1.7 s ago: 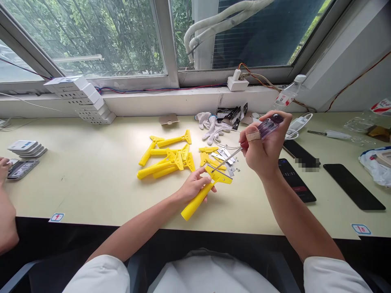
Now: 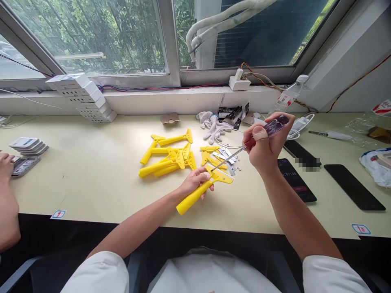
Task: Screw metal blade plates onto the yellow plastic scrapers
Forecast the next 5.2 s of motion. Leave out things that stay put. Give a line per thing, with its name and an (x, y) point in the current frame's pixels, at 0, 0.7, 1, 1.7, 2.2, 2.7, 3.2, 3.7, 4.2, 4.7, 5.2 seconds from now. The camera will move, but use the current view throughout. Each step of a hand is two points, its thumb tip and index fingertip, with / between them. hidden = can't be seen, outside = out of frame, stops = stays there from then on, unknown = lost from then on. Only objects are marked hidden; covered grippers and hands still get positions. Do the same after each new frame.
screwdriver with red and clear handle: (250, 142) (239, 145) (240, 147) (240, 138) (239, 139) (233, 147) (241, 143) (237, 148) (245, 143) (246, 137) (260, 133)
yellow plastic scraper body: (199, 192) (201, 197) (204, 197) (199, 194) (199, 193) (200, 197) (201, 196) (201, 198) (204, 195) (211, 186) (219, 180)
yellow plastic clamp plate: (220, 175) (219, 177) (218, 176) (219, 174) (218, 174) (217, 175) (217, 174) (216, 177) (219, 174) (225, 169) (234, 165)
metal blade plate: (221, 172) (220, 175) (219, 173) (220, 171) (219, 170) (218, 173) (218, 171) (218, 174) (221, 171) (227, 166) (236, 161)
left hand: (212, 177)/(215, 174) (216, 182)/(215, 177) (218, 185)/(214, 175) (212, 171)/(213, 174) (211, 170)/(212, 173) (215, 180)/(214, 177) (216, 180)/(216, 174) (215, 180)/(212, 178) (220, 181)/(219, 172) (226, 174)/(223, 167) (235, 169)/(231, 162)
right hand: (254, 126)/(268, 124) (240, 129)/(250, 126) (242, 123)/(265, 138) (252, 106)/(250, 117) (254, 107)/(253, 117) (237, 128)/(242, 134) (253, 118)/(263, 131) (241, 126)/(255, 139) (246, 127)/(255, 125) (253, 115)/(263, 120) (263, 120)/(264, 114)

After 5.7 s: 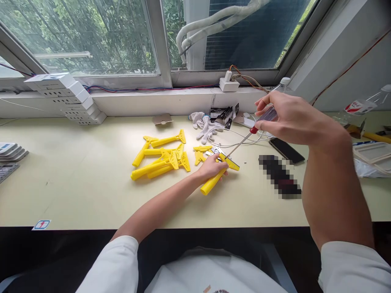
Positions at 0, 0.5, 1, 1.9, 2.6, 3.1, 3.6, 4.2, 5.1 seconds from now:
screwdriver with red and clear handle: (254, 130) (256, 129) (255, 130) (274, 132) (268, 132) (268, 133) (261, 135) (260, 135) (258, 133)
yellow plastic clamp plate: (229, 164) (232, 163) (234, 165) (229, 157) (227, 157) stops
right hand: (253, 123)/(261, 114) (257, 116)/(265, 114) (260, 114)/(265, 115) (285, 115)/(285, 108) (277, 117)/(280, 109) (276, 119)/(278, 111) (263, 119)/(273, 122) (269, 124)/(264, 116) (265, 127)/(265, 120)

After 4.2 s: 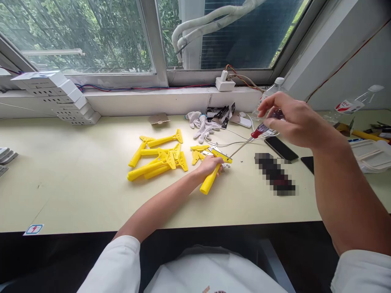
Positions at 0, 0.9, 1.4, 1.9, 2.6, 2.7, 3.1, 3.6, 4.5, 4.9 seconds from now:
screwdriver with red and clear handle: (255, 134) (253, 133) (256, 137) (253, 138) (245, 165) stops
yellow plastic scraper body: (211, 176) (212, 176) hidden hidden (209, 177) (202, 179) (188, 182) (181, 185) hidden hidden
yellow plastic clamp plate: (222, 156) (221, 157) hidden hidden (218, 156) (213, 156) (203, 159) (198, 166) hidden hidden
right hand: (264, 124)/(259, 115) (260, 127)/(259, 120) (267, 127)/(265, 123) (265, 133)/(265, 121) (238, 144)/(238, 144) (236, 147)/(237, 145) (216, 155)/(215, 157) (202, 169)/(207, 170) (227, 150)/(222, 148) (222, 157)/(216, 152)

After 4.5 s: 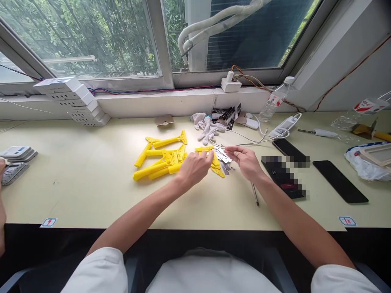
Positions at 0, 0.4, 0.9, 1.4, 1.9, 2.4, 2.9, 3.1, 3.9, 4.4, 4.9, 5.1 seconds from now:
yellow plastic scraper body: hidden hidden (160, 176) (146, 173) (167, 156) stops
yellow plastic scraper body: (163, 171) (163, 171) (163, 171) (163, 171) (163, 171) (163, 171) (163, 171) (163, 171) (163, 171) (163, 171) (164, 156) (164, 151)
left hand: (206, 161)/(214, 156) (188, 166)/(196, 156) (187, 170)/(191, 165) (172, 159)/(172, 149) (192, 182)/(197, 172) (189, 175)/(192, 173) (201, 178)/(201, 160) (218, 171)/(209, 152) (216, 175)/(215, 157) (188, 157)/(189, 149) (169, 157)/(169, 155) (168, 154)/(169, 149)
right hand: (232, 152)/(227, 150) (228, 159)/(221, 153) (199, 172)/(204, 171) (208, 167)/(206, 161) (209, 203)/(204, 191) (207, 201)/(201, 189) (217, 188)/(209, 179) (226, 170)/(220, 158) (224, 161)/(220, 155) (220, 164)/(215, 157) (228, 159)/(232, 161) (228, 160)/(231, 162)

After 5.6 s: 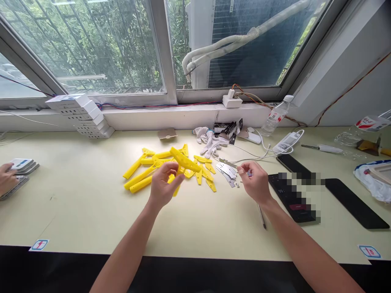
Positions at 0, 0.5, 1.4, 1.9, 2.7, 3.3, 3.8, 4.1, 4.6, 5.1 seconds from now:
yellow plastic scraper body: (180, 173) (191, 211) (192, 215) (191, 219) (190, 213) (193, 210) (193, 210) (193, 210) (190, 213) (189, 220)
metal blade plate: (239, 172) (233, 187) (218, 199) (216, 204) (207, 190) (207, 185) (207, 185) (207, 185) (213, 194) (219, 206)
yellow plastic clamp plate: (207, 174) (207, 174) (207, 174) (207, 174) (207, 174) (224, 170) (237, 185) (228, 182) (228, 195) (213, 203)
left hand: (184, 175)/(181, 167) (207, 204)/(216, 196) (212, 205)/(217, 197) (216, 207)/(218, 204) (208, 192)/(206, 189) (204, 196)/(207, 185) (204, 196)/(208, 186) (204, 196)/(209, 185) (209, 203)/(215, 198) (214, 210)/(216, 205)
right hand: (238, 168)/(241, 172) (233, 171)/(232, 172) (216, 191)/(215, 188) (210, 196)/(212, 194) (211, 179)/(216, 179) (231, 165)/(235, 167) (233, 167)/(237, 174) (227, 175)/(227, 170) (221, 182)/(221, 184) (212, 192)/(210, 189)

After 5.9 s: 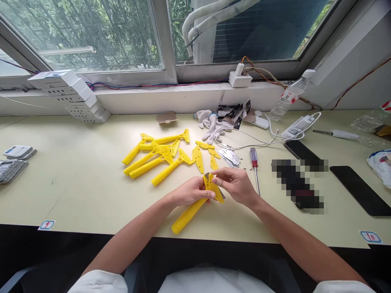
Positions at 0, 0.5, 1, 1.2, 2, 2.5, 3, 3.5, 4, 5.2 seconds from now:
yellow plastic scraper body: (192, 210) (191, 210) (191, 205) (191, 204) (190, 200) (189, 203) (190, 204) (191, 208) (191, 207) (196, 188)
metal blade plate: (220, 190) (216, 185) (213, 181) (212, 178) (210, 177) (213, 181) (215, 183) hidden hidden hidden
yellow plastic clamp plate: (214, 189) (213, 189) (210, 184) (209, 180) (208, 179) (210, 183) (212, 186) (212, 188) stops
left hand: (221, 196)/(216, 197) (219, 195)/(215, 200) (216, 190)/(216, 190) (215, 186)/(215, 186) (213, 180)/(213, 184) (215, 185)/(217, 189) (217, 189)/(217, 193) (218, 191)/(212, 199) (216, 193)/(212, 200) (203, 192)/(208, 173)
right hand: (213, 180)/(210, 176) (212, 182)/(211, 181) (216, 170)/(219, 180) (214, 175)/(218, 182) (233, 166)/(234, 170) (241, 170)/(242, 174) (236, 169)/(237, 173) (213, 181)/(212, 186) (213, 184)/(215, 182) (213, 177)/(220, 177)

